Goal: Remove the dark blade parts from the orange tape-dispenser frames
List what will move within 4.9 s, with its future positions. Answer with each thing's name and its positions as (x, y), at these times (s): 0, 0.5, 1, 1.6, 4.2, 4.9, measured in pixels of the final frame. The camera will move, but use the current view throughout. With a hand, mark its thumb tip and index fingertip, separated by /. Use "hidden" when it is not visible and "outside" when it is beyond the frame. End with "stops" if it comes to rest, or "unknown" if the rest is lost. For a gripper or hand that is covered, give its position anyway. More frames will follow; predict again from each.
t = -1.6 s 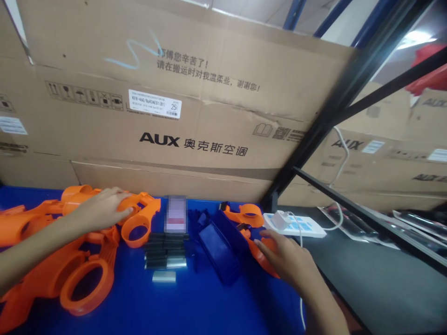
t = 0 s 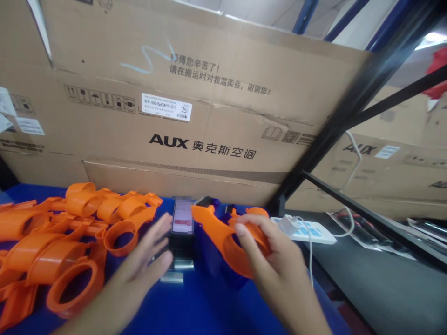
orange tape-dispenser frame: (234, 241) (170, 273) (162, 269) (162, 271) (158, 272) (173, 272)
dark blue plastic guard plate: (220, 261) (175, 256) (170, 263) (168, 263) hidden hidden
dark serrated metal blade: (201, 202) (178, 228) (174, 233) (174, 234) (169, 231) (176, 235)
small dark blue plastic clip: hidden (185, 239) (181, 246) (181, 246) (175, 241) (184, 247)
left hand: (162, 255)/(163, 219) (169, 244)/(179, 228) unknown
right hand: (238, 226)/(236, 224) (203, 221)/(203, 239) (180, 249)/(188, 255) (180, 251)/(187, 268) (221, 230)/(219, 228) (188, 246)/(188, 225)

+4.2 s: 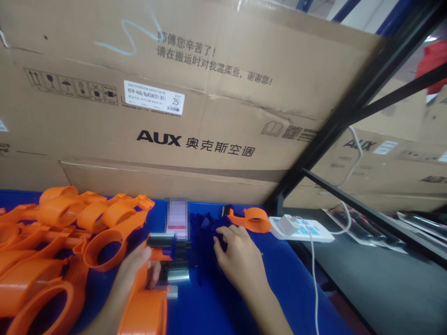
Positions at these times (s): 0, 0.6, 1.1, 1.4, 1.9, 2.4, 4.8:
orange tape-dispenser frame: (145, 298) (162, 302) (158, 307) (160, 311) (144, 312) (143, 308) (128, 302)
dark serrated metal blade: (161, 241) (167, 247) (163, 253) (163, 254) (158, 248) hidden hidden
small dark blue plastic clip: (167, 252) (177, 261) (173, 265) (174, 268) (175, 260) (183, 258) hidden
left hand: (154, 243)/(155, 262) (165, 257)/(169, 251) (169, 257)/(171, 258) (168, 258)/(173, 259) (166, 252)/(153, 284) (163, 255)/(174, 290) (135, 231)/(149, 235)
right hand: (218, 236)/(216, 232) (182, 260)/(181, 235) (179, 273)/(175, 245) (179, 271)/(175, 245) (176, 272)/(174, 240) (190, 263)/(188, 285) (189, 272)/(183, 263)

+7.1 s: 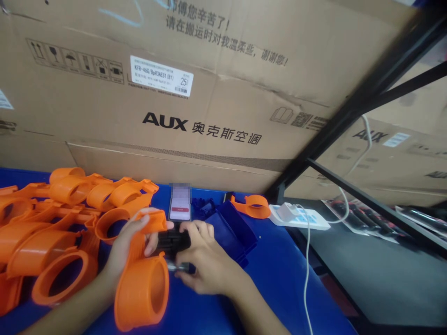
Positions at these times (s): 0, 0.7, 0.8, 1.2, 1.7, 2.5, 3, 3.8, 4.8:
orange tape-dispenser frame: (142, 276) (165, 251) (183, 250) (306, 238) (272, 246) stops
orange tape-dispenser frame: (252, 207) (252, 207) (252, 207) (252, 207) (252, 207) (252, 206) (268, 185) (167, 247) (157, 271)
left hand: (150, 213)/(161, 217) (139, 206)/(160, 207) unknown
right hand: (180, 275)/(181, 267) (172, 302)/(177, 228) (194, 285)/(189, 220) (310, 234)/(303, 221) (287, 233)/(284, 233) (256, 202)/(250, 193) (286, 178)/(281, 168) (169, 245)/(182, 231) (176, 232)/(185, 249)

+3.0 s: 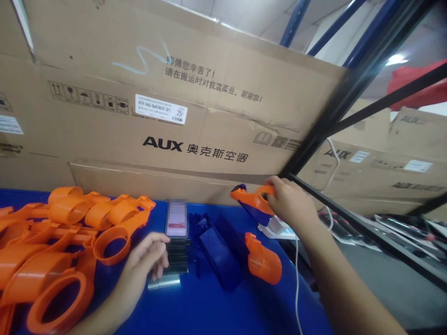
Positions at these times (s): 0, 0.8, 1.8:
orange tape-dispenser frame: (256, 199) (164, 264) (155, 288)
left hand: (164, 241)/(169, 240) (151, 232)/(162, 226) (162, 235)/(166, 228)
right hand: (270, 193)/(266, 184) (167, 259)/(179, 246) (173, 247)/(182, 264)

